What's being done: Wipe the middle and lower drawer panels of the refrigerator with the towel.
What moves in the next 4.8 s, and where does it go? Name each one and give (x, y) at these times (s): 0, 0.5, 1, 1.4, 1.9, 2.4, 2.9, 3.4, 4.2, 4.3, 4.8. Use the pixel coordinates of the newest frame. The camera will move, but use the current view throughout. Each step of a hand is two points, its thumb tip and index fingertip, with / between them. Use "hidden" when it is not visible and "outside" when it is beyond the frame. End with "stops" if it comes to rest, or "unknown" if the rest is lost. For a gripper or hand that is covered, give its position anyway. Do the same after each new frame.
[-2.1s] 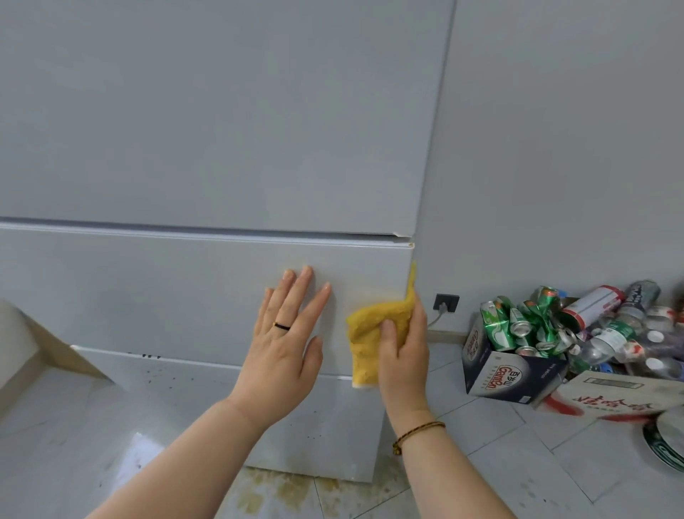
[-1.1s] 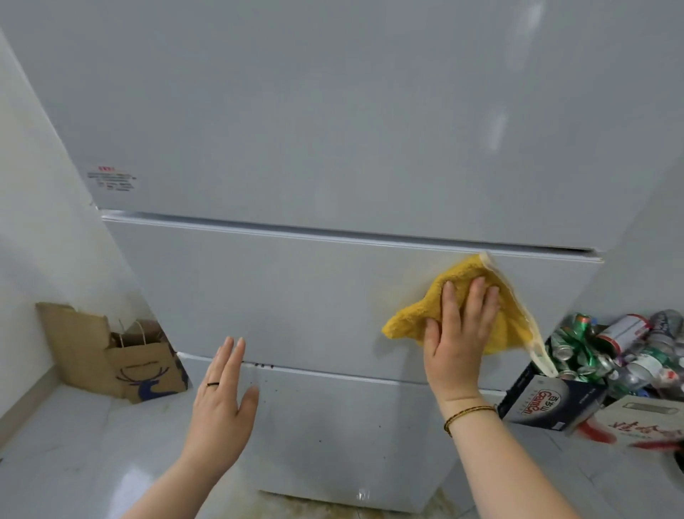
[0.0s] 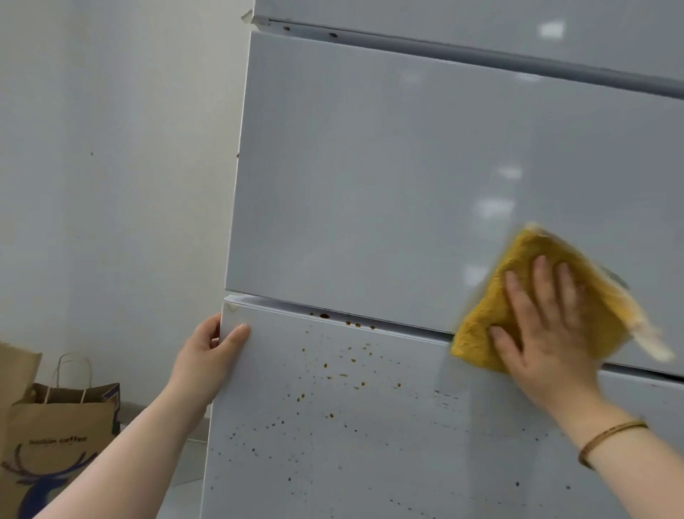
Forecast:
yellow towel with white trim: (545, 305) (414, 285) (345, 345) (411, 368) (356, 366) (549, 405) (491, 386) (457, 386) (344, 342) (344, 342) (320, 401)
large gray refrigerator door panel: (427, 433) (419, 434) (412, 468) (429, 505) outside (432, 503) (437, 478) (420, 480) stops
left hand: (255, 322)/(251, 324) (245, 324)/(251, 318) (234, 353)/(224, 339) (214, 364)/(215, 352) (216, 364)/(217, 351) (220, 362)/(222, 350) (247, 323)/(246, 314) (262, 375)/(246, 317) (243, 368)/(243, 320) (246, 368)/(244, 323) (260, 358)/(260, 318)
right hand: (486, 316)/(497, 258) (389, 290)/(376, 277) (298, 330)/(282, 294) (365, 365)/(357, 336) (305, 354)/(310, 338) (502, 372)/(503, 344) (435, 389)/(436, 346) (405, 386)/(406, 344) (297, 355)/(306, 302) (300, 350)/(318, 300) (288, 413)/(269, 366)

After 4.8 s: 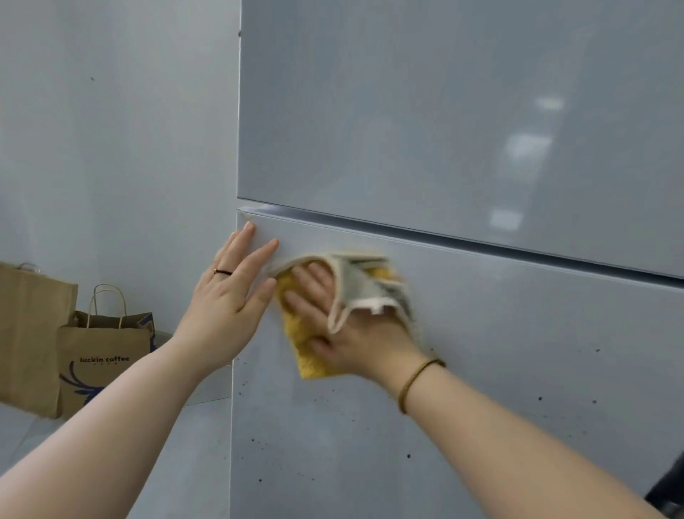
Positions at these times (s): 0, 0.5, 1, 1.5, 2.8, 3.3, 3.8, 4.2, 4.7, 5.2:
yellow towel with white trim: (342, 312) (431, 361) (509, 386) (573, 409) outside (593, 391) (537, 400) (524, 403) (403, 422) (338, 387)
left hand: (280, 266)/(278, 227) (369, 322)/(351, 280) (432, 341)/(417, 293) (461, 352)/(420, 293) (466, 352)/(421, 294) (449, 342)/(425, 293) (419, 342)/(402, 296) (302, 361)/(261, 314) (233, 364)/(240, 339) (235, 373)/(240, 354)
right hand: (310, 322)/(289, 278) (394, 367)/(376, 337) (464, 387)/(483, 343) (533, 384)/(586, 355) outside (532, 385)/(553, 342) (482, 407)/(489, 364) (476, 398)/(485, 353) (368, 418)/(383, 380) (306, 391)/(303, 349)

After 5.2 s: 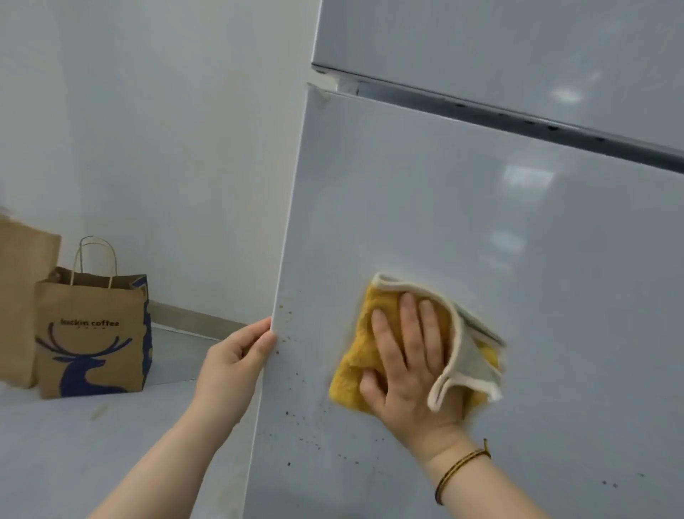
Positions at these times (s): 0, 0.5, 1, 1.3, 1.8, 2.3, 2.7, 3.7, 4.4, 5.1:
yellow towel with white trim: (417, 346) (346, 326) (363, 317) (326, 423) (379, 442) (467, 452) (580, 392) (611, 516) outside outside
left hand: (274, 327)/(279, 305) (253, 319)/(284, 319) (232, 321)/(274, 313) (262, 324)/(283, 317) (292, 375)/(270, 333) (377, 449)/(367, 385) (388, 445)/(364, 382) (448, 487)/(431, 423) (460, 485)/(425, 421) outside/(473, 464)
right hand: (366, 353)/(376, 295) (298, 342)/(298, 284) (316, 327)/(304, 272) (294, 439)/(273, 396) (338, 447)/(326, 406) (421, 454)/(430, 407) (524, 385)/(553, 340) (569, 485)/(621, 460) (683, 454)/outside outside

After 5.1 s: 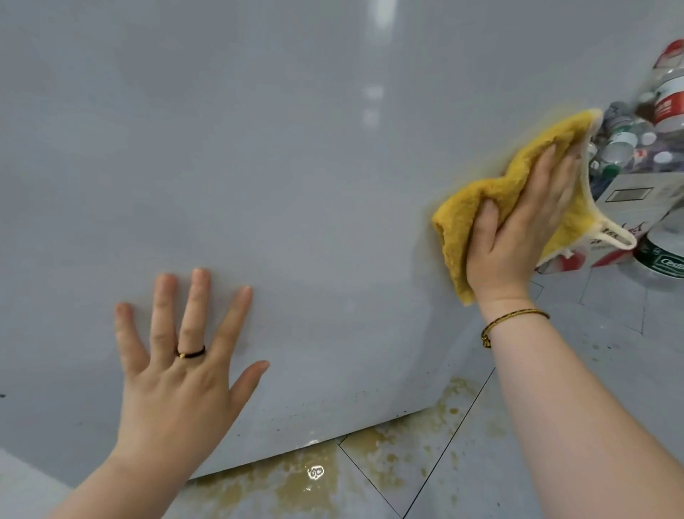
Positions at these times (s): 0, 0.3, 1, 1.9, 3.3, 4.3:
yellow towel with white trim: (522, 205) (439, 344) (401, 383) (364, 402) (194, 296) (33, 377)
left hand: (263, 347)/(244, 277) (279, 377)/(281, 318) (276, 381)/(280, 324) (269, 383)/(277, 329) outside outside
right hand: (496, 181)/(544, 156) (468, 330)/(490, 336) (433, 373)/(427, 387) (399, 384)/(390, 390) (156, 302)/(164, 241) (26, 411)/outside

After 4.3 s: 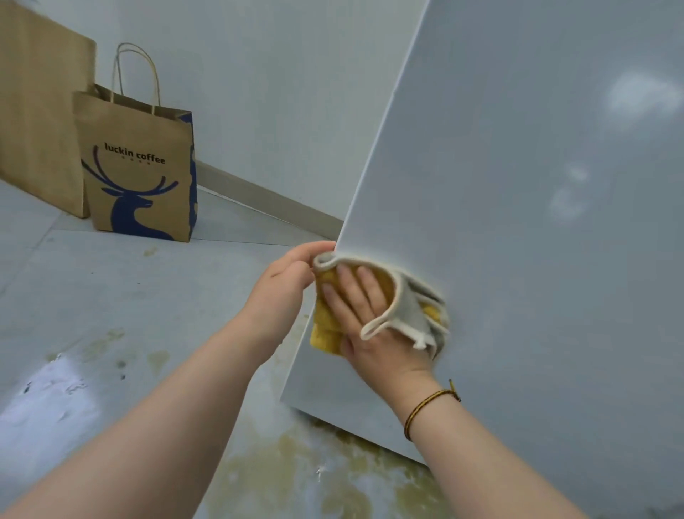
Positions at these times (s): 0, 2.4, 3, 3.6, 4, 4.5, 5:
yellow towel with white trim: (378, 305) hidden hidden (519, 450) (527, 397) (410, 320) (355, 365)
left hand: (305, 277)/(343, 246) (367, 395)/(386, 344) (391, 413)/(429, 379) (386, 412)/(412, 367) (299, 352)/(307, 292) (287, 340)/(319, 295) (281, 337)/(295, 295)

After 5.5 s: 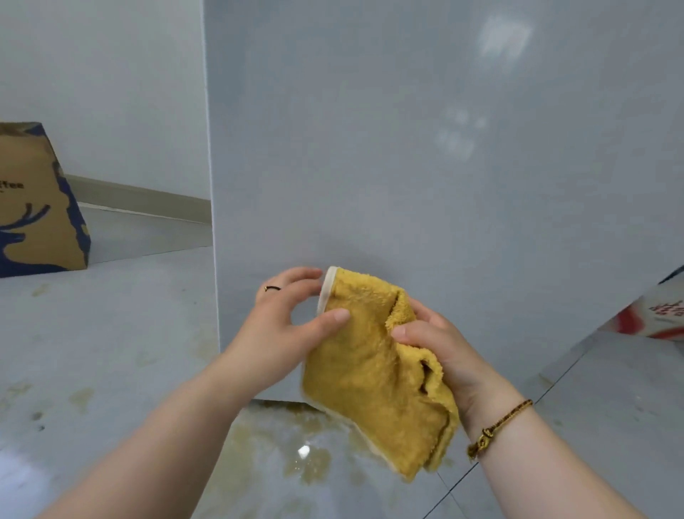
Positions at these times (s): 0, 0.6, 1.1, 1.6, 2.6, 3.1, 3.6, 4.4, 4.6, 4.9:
yellow towel with white trim: (376, 369) (554, 253) outside outside outside outside outside (548, 368) (567, 347) (506, 392)
left hand: (366, 306)/(346, 287) (596, 222)/(636, 186) outside outside outside outside outside (608, 287)/(649, 266) (612, 289)/(669, 268) (611, 293)/(647, 271)
right hand: (383, 342)/(357, 308) (576, 252)/(564, 223) outside outside outside outside outside (558, 349)/(533, 340) (580, 333)/(553, 317) (520, 364)/(489, 368)

